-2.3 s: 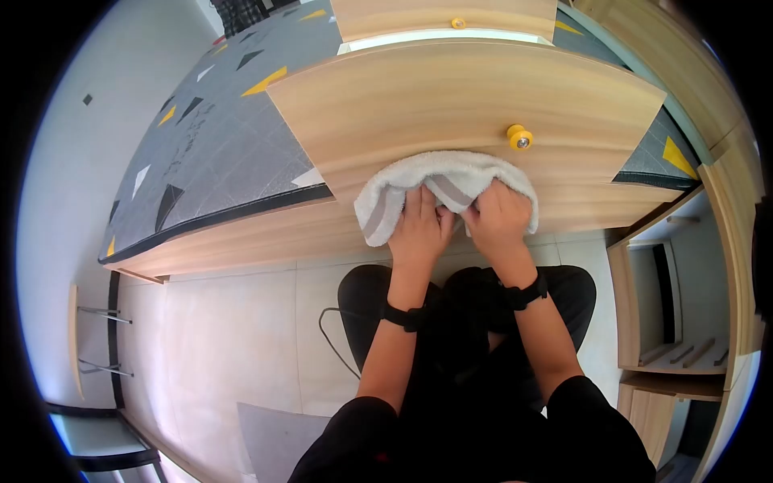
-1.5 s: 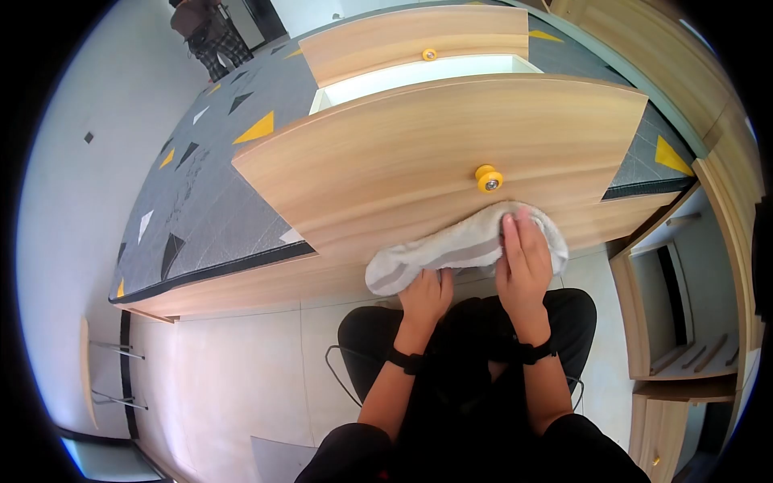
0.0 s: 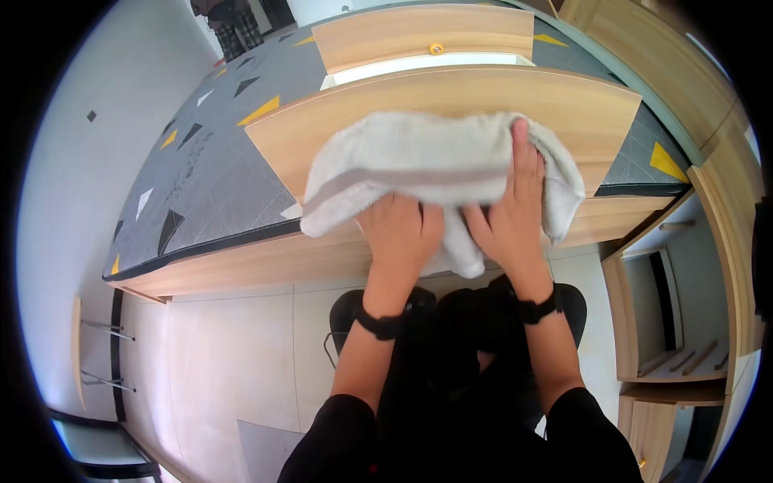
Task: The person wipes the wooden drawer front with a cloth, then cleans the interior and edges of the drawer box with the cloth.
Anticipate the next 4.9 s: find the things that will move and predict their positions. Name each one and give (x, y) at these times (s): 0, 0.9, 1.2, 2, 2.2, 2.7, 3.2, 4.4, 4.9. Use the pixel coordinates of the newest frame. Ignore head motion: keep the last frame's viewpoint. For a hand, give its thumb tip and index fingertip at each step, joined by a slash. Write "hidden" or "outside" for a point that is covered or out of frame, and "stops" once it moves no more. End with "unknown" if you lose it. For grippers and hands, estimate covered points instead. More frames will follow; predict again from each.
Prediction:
light gray striped cloth: (441, 163) (436, 250) (433, 252) (438, 254) (441, 251) (475, 249) (482, 247) (445, 234) (380, 243)
left hand: (437, 196)/(421, 165) (443, 253)/(433, 234) (447, 255)/(437, 235) (440, 259)/(433, 235) (435, 265)/(429, 242) (459, 267)/(460, 246) (448, 268)/(446, 250) (397, 256)/(387, 237) (330, 257)/(320, 244)
right hand: (459, 190)/(504, 134) (448, 266)/(456, 242) (444, 268)/(456, 235) (451, 268)/(458, 235) (464, 264)/(473, 232) (505, 242)/(548, 224) (500, 248)/(532, 218) (491, 234)/(491, 210) (437, 241)/(404, 229)

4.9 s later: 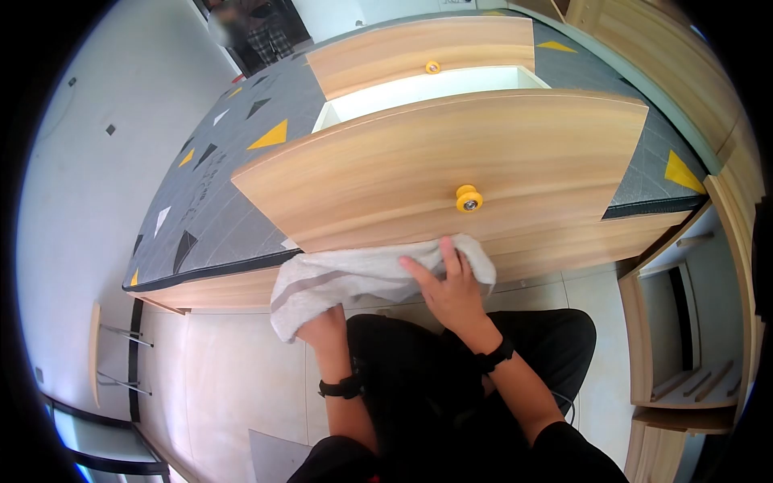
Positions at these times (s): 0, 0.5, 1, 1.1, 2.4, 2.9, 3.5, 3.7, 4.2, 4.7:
light gray striped cloth: (377, 272) (389, 270) (467, 263) (484, 262) (416, 292) (429, 292) (429, 290) (437, 286) (446, 282) (464, 278)
left hand: (330, 284)/(320, 272) (340, 286)/(324, 271) (462, 277)/(456, 264) (479, 278)/(474, 264) (404, 308)/(401, 298) (379, 302)/(376, 289) (381, 287)/(380, 278) (390, 285)/(386, 272) (394, 284)/(388, 270) (428, 273)/(417, 259)
right hand: (435, 270)/(398, 260) (471, 260)/(443, 252) (537, 250)/(560, 232) (546, 247)/(573, 233) (456, 300)/(460, 262) (505, 275)/(510, 262) (487, 289)/(485, 307) (500, 273)/(484, 273) (504, 273)/(503, 258) (524, 263)/(518, 256)

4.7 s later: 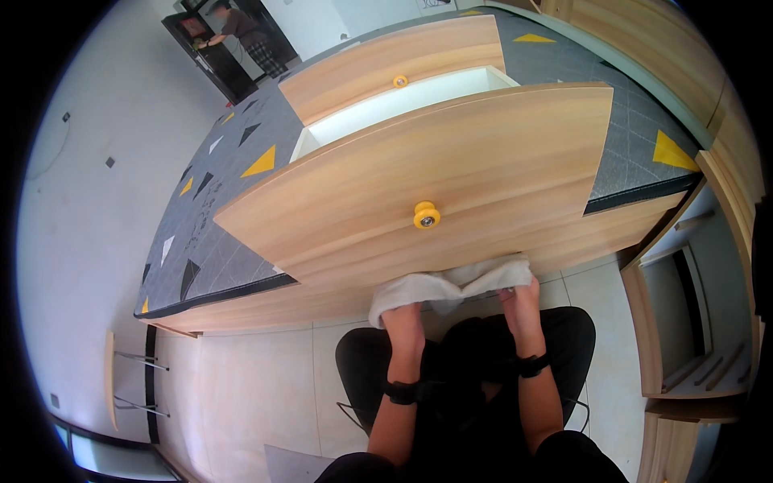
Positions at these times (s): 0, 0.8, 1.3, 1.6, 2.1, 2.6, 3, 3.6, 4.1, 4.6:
light gray striped cloth: (452, 286) (401, 299) (444, 295) (424, 252) (376, 177) (371, 176) (407, 183) (438, 227) (432, 218) (414, 182)
left hand: (416, 284)/(405, 272) (350, 296)/(347, 291) (389, 304)/(373, 287) (391, 287)/(362, 250) (393, 172)/(339, 126) (384, 171)/(343, 129) (391, 185)/(354, 141) (425, 236)/(401, 207) (423, 237)/(397, 196) (392, 217)/(354, 179)
right hand: (511, 266)/(505, 260) (442, 279)/(442, 267) (508, 282)/(515, 268) (491, 258)/(486, 209) (361, 129)/(399, 111) (373, 142)/(411, 126) (443, 158)/(447, 119) (445, 229)/(450, 182) (464, 202)/(466, 160) (451, 189)/(444, 145)

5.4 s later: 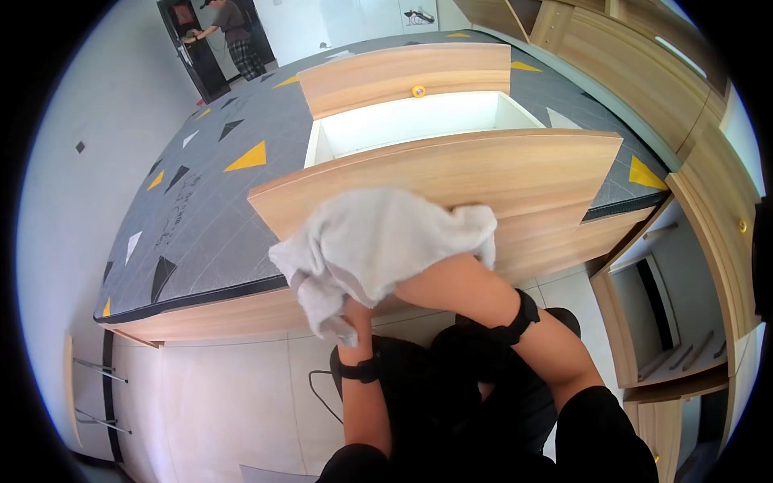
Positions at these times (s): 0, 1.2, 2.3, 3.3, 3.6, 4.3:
light gray striped cloth: (374, 245) (383, 289) (387, 296) (451, 184) (462, 181) (469, 256)
wooden drawer with white interior and yellow knob: (432, 171) (432, 171) (432, 171) (441, 195) (443, 193) (436, 201)
left hand: (374, 269)/(335, 244) (325, 304)/(301, 295) (326, 285)/(307, 264) (456, 205)/(408, 162) (453, 198)/(409, 165) (432, 310)/(420, 289)
right hand: (376, 263)/(356, 225) (397, 289)/(379, 263) (408, 312)/(392, 275) (534, 175)/(538, 116) (532, 177)/(528, 118) (569, 273)/(573, 227)

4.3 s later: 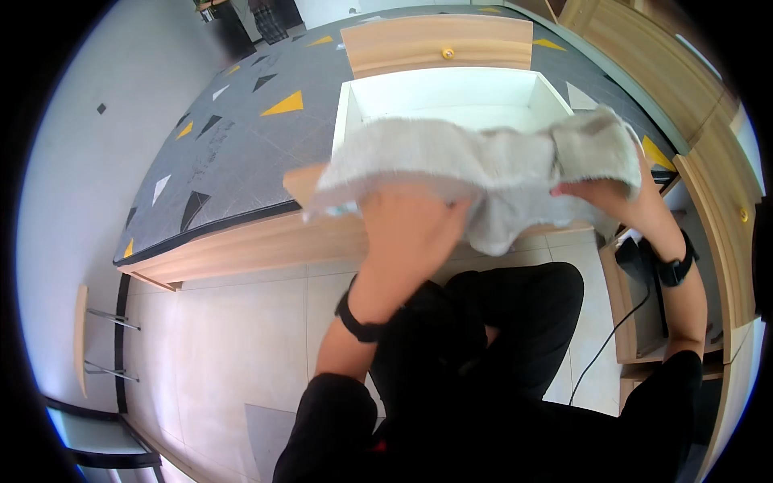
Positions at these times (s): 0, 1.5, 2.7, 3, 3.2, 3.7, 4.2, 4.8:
light gray striped cloth: (483, 169) (473, 337) (473, 363) (480, 294) (471, 289) (461, 288) (469, 292) (470, 313)
wooden drawer with white interior and yellow knob: (459, 133) (465, 214) (474, 227) (474, 227) (474, 227) (474, 227) (474, 227) (474, 235)
left hand: (451, 216)/(441, 200) (461, 352)/(462, 332) (444, 357)/(441, 338) (445, 313)/(449, 283) (447, 310)/(448, 286) (468, 324)/(453, 292) (443, 319)/(453, 295) (446, 333)/(460, 310)
right hand: (565, 190)/(567, 152) (526, 335)/(524, 313) (488, 370)/(485, 348) (515, 304)/(521, 279) (506, 315)/(503, 299) (481, 312)/(485, 288) (501, 318)/(500, 298) (506, 342)/(504, 327)

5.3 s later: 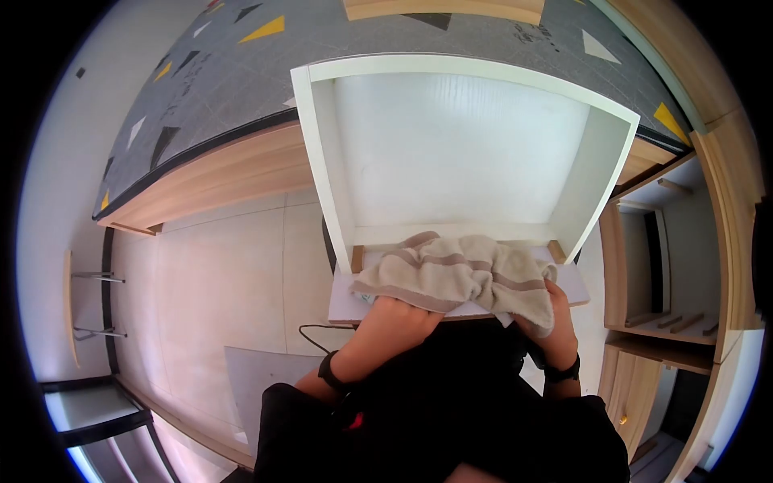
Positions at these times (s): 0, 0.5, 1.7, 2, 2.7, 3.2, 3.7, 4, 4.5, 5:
light gray striped cloth: (459, 274) (461, 265) (456, 284) (462, 271) (457, 247) (467, 118) (424, 122) (418, 152) (421, 196) (431, 201)
wooden drawer with white interior and yellow knob: (459, 171) (460, 163) (478, 226) (475, 202) (473, 159) (473, 159) (469, 172) (463, 175) (461, 166) (461, 166)
left hand: (428, 305)/(450, 279) (430, 293)/(451, 262) (386, 303)/(435, 280) (384, 294)/(441, 273) (386, 252)/(438, 255) (389, 130)/(407, 97) (388, 132)/(386, 115) (382, 176)/(381, 155) (377, 207)/(385, 197) (386, 210)/(395, 199)
right hand: (508, 307)/(509, 285) (503, 310)/(505, 280) (504, 284)/(483, 251) (508, 283)/(485, 254) (506, 233)/(492, 211) (525, 136)/(525, 105) (430, 123)/(414, 77) (427, 171)/(412, 132) (436, 218)/(424, 185) (451, 229)/(437, 190)

